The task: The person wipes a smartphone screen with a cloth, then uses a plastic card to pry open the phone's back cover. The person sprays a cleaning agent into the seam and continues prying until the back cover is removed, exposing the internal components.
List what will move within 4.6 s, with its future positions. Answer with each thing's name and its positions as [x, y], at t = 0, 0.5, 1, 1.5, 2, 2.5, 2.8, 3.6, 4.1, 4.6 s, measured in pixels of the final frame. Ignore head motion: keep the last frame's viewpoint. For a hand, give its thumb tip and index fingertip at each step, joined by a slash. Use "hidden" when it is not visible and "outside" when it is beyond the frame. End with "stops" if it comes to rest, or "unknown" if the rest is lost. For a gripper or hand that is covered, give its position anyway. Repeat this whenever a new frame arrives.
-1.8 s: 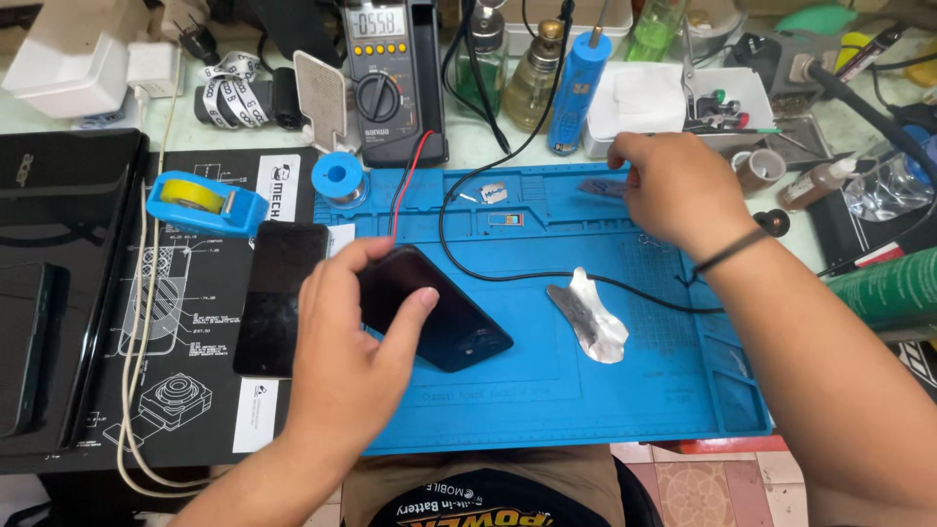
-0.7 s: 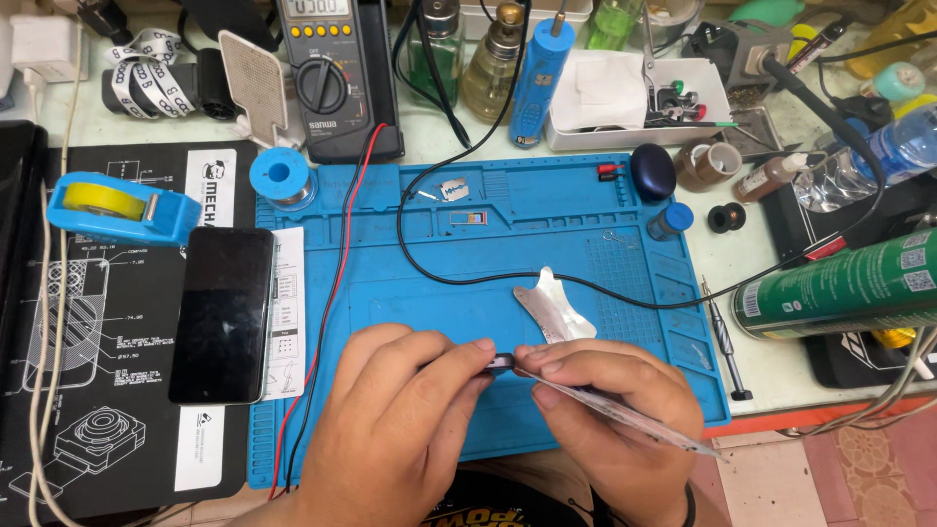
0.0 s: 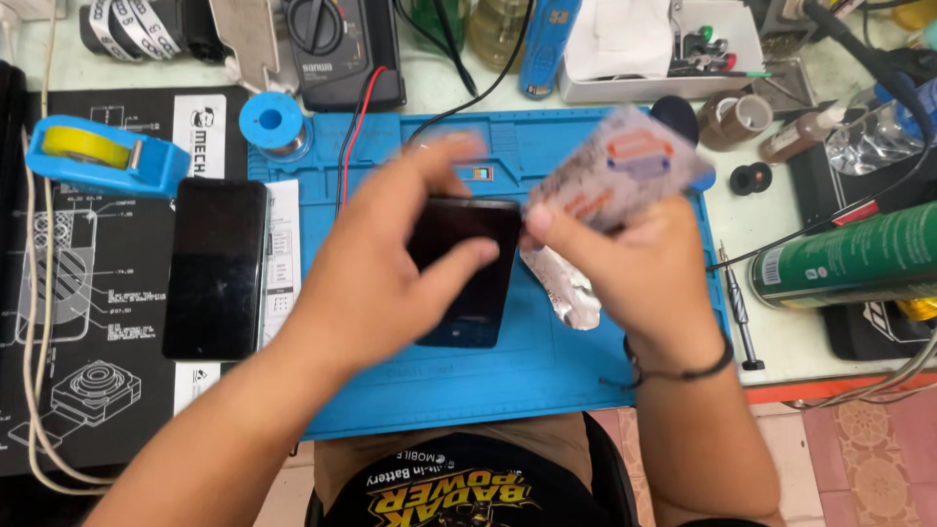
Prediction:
dark maroon smartphone: [466, 272] [451, 259] [447, 263] [443, 270] [449, 274] [450, 279] [451, 280] [456, 281] [465, 275] [441, 278]
printed plastic card: [618, 170] [549, 118] [535, 138] [529, 154] [530, 157] [529, 158] [529, 156] [544, 157] [578, 138] [634, 234]
left hand: [483, 254]/[468, 155] [474, 311]/[424, 223] [495, 328]/[414, 219] [475, 310]/[418, 228] [473, 310]/[430, 229] [473, 311]/[434, 232] [473, 310]/[436, 231] [474, 323]/[439, 231] [483, 320]/[446, 234] [461, 290]/[421, 208]
right hand: [535, 217]/[544, 217] [507, 160]/[504, 152] [500, 164]/[498, 155] [499, 166]/[496, 165] [503, 169]/[502, 162] [502, 174]/[499, 170] [502, 177]/[499, 175] [511, 183]/[513, 174] [530, 190]/[531, 183] [541, 282]/[543, 269]

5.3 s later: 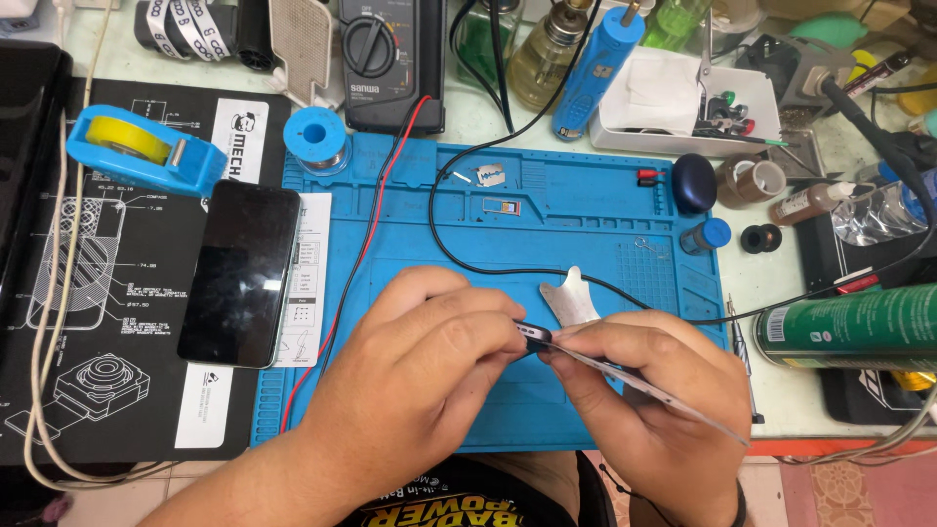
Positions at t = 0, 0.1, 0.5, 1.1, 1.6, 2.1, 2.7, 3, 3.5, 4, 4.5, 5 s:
dark maroon smartphone: [533, 337] [533, 339] [535, 350] [495, 351] [469, 340] [474, 343] [505, 340] [467, 331] [475, 329] [477, 315] stops
printed plastic card: [644, 388] [644, 395] [621, 457] [622, 460] [610, 414] [598, 433] [606, 384] [609, 360] [613, 359] [611, 316] [600, 294] [605, 295]
left hand: [507, 359]/[513, 333] [505, 366]/[513, 337] [498, 378]/[518, 353] [493, 388]/[524, 363] [486, 382]/[519, 362] [477, 384]/[508, 362] [501, 362]/[496, 322] [503, 346]/[469, 305] [503, 348]/[469, 307] [509, 332]/[475, 284] [503, 327]/[466, 276] [505, 323]/[466, 272]
right hand: [559, 358]/[583, 337] [554, 361]/[578, 339] [563, 430]/[562, 359] [544, 404]/[563, 375] [544, 394]/[562, 376] [517, 388]/[541, 363] [535, 373]/[541, 342] [551, 362]/[568, 335] [555, 352]/[566, 325] [579, 334]/[571, 312] [560, 313]/[563, 296] [564, 315]/[562, 301]

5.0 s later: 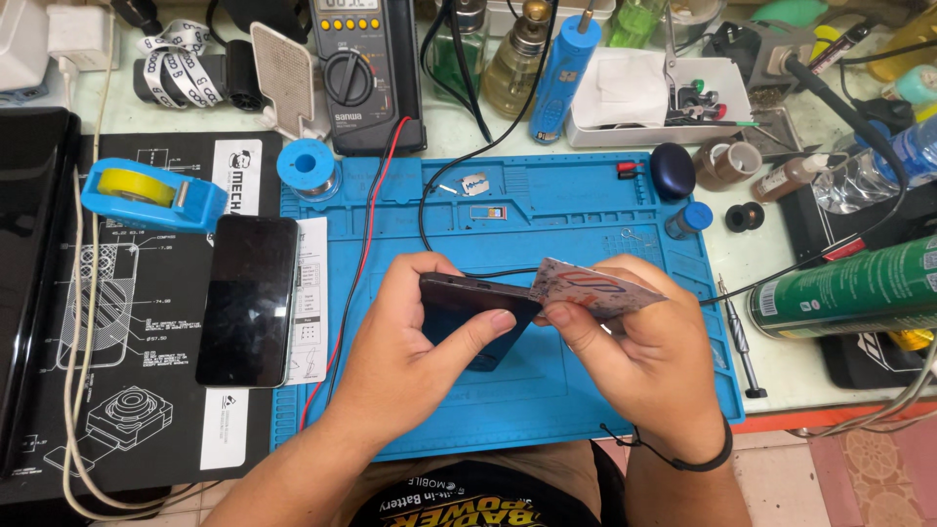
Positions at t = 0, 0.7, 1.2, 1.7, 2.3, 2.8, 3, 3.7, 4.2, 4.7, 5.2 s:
dark maroon smartphone: [474, 313] [463, 313] [462, 311] [459, 308] [464, 313] [494, 329] [487, 330] [468, 338] [417, 319] [459, 340] [463, 338]
printed plastic card: [593, 288] [574, 283] [570, 289] [546, 287] [558, 304] [550, 355] [549, 368] [551, 327] [474, 236] [527, 263] [532, 257]
green aerosol spray can: [849, 290] [849, 290] [849, 290] [849, 290] [849, 290] [849, 290] [849, 290] [849, 290] [849, 290] [931, 293] [720, 331]
left hand: [501, 323]/[460, 279] [478, 323]/[460, 288] [481, 321]/[459, 281] [479, 313]/[459, 275] [490, 326]/[427, 252] [486, 348]/[478, 305] [488, 353]/[479, 317] [487, 332]/[474, 307] [408, 292]/[416, 262] [441, 297]/[463, 281] [440, 290]/[468, 278]
right hand: [555, 310]/[553, 298] [546, 304]/[544, 291] [539, 306]/[538, 297] [525, 310]/[524, 298] [528, 328]/[524, 312] [552, 356]/[554, 332] [592, 363]/[549, 344] [539, 341]/[543, 314] [936, 326]/outside outside [682, 339]/[698, 239]

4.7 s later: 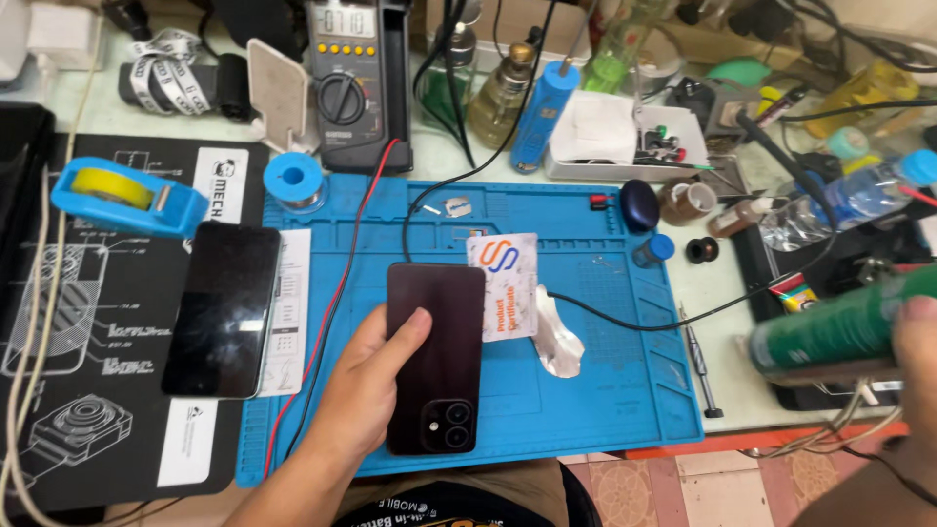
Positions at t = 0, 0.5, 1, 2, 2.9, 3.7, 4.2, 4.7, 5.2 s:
dark maroon smartphone: [435, 359] [440, 356] [441, 362] [413, 355] [436, 350] [434, 360] [440, 362] stops
printed plastic card: [504, 285] [510, 279] [513, 283] [483, 278] [520, 306] [522, 352] [525, 366] [516, 385] [518, 389]
green aerosol spray can: [857, 325] [686, 351] [646, 338] [894, 327] [801, 313] stops
left hand: [420, 315]/[441, 300] [420, 307]/[447, 298] [421, 312]/[446, 301] [396, 314]/[418, 295] [422, 338]/[438, 316] [421, 361]/[436, 337] [424, 365]/[440, 336] [422, 365]/[438, 337] [423, 373]/[437, 342]
right hand: [865, 305]/[917, 272] [648, 361]/[662, 268] [616, 358]/[617, 271] [882, 294]/outside [792, 374]/[881, 352] [504, 377]/[504, 361] [501, 389]/[501, 369] [493, 401]/[492, 385] [493, 409]/[491, 393]

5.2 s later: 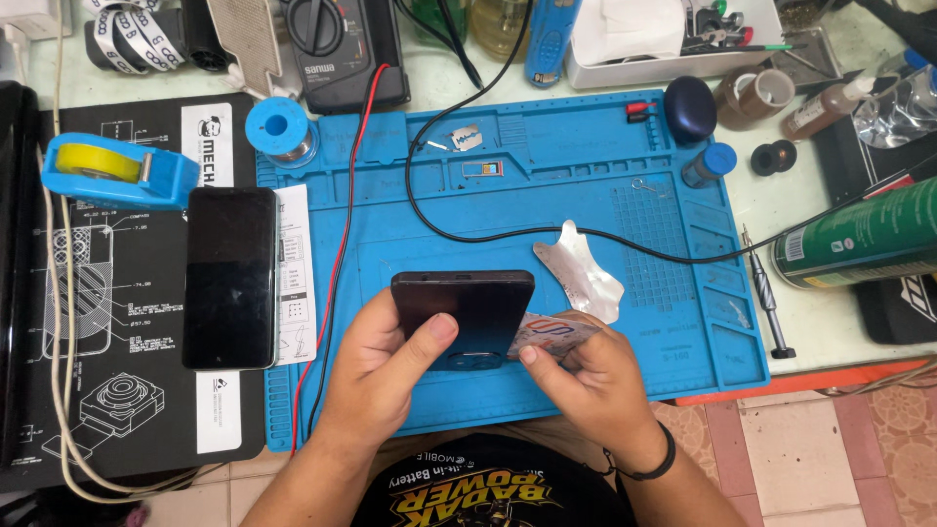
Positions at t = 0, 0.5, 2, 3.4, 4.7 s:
dark maroon smartphone: [463, 318] [464, 322] [472, 349] [506, 359] [507, 367]
printed plastic card: [553, 335] [554, 335] [654, 370] [650, 432] [639, 452]
left hand: [444, 327]/[458, 292] [446, 333]/[458, 299] [528, 377]/[499, 328] [544, 389]/[482, 326] [545, 397]/[468, 303]
right hand: [528, 357]/[524, 341] [531, 356]/[530, 344] [634, 372]/[637, 351] [591, 404]/[632, 386] [582, 425]/[587, 368]

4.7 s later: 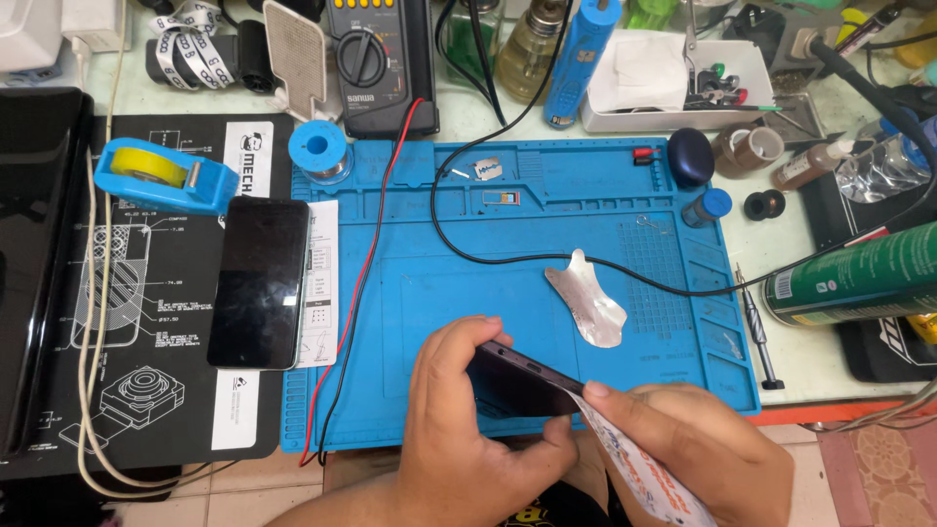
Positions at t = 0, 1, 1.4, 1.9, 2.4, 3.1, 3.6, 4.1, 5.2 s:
dark maroon smartphone: [520, 382] [523, 382] [524, 380] [551, 375] [558, 371] [553, 374] [552, 371] [577, 373] [552, 371]
printed plastic card: [641, 468] [631, 461] [623, 446] [684, 415] [702, 394] [658, 417] [645, 399] [706, 317] [622, 395]
left hand: [553, 414]/[489, 319] [575, 415]/[506, 322] [583, 415]/[513, 317] [591, 418]/[526, 306] [592, 407]/[529, 299] [588, 407]/[516, 311] [593, 402]/[519, 303] [582, 432]/[581, 294] [552, 384]/[553, 363]
right hand: [587, 442]/[597, 386] [600, 452]/[593, 380] [592, 447]/[583, 367] [607, 384]/[627, 346] [638, 379]/[652, 353] [593, 377]/[618, 346] [600, 377]/[607, 332] [669, 328]/[669, 308] [608, 407]/[596, 368]

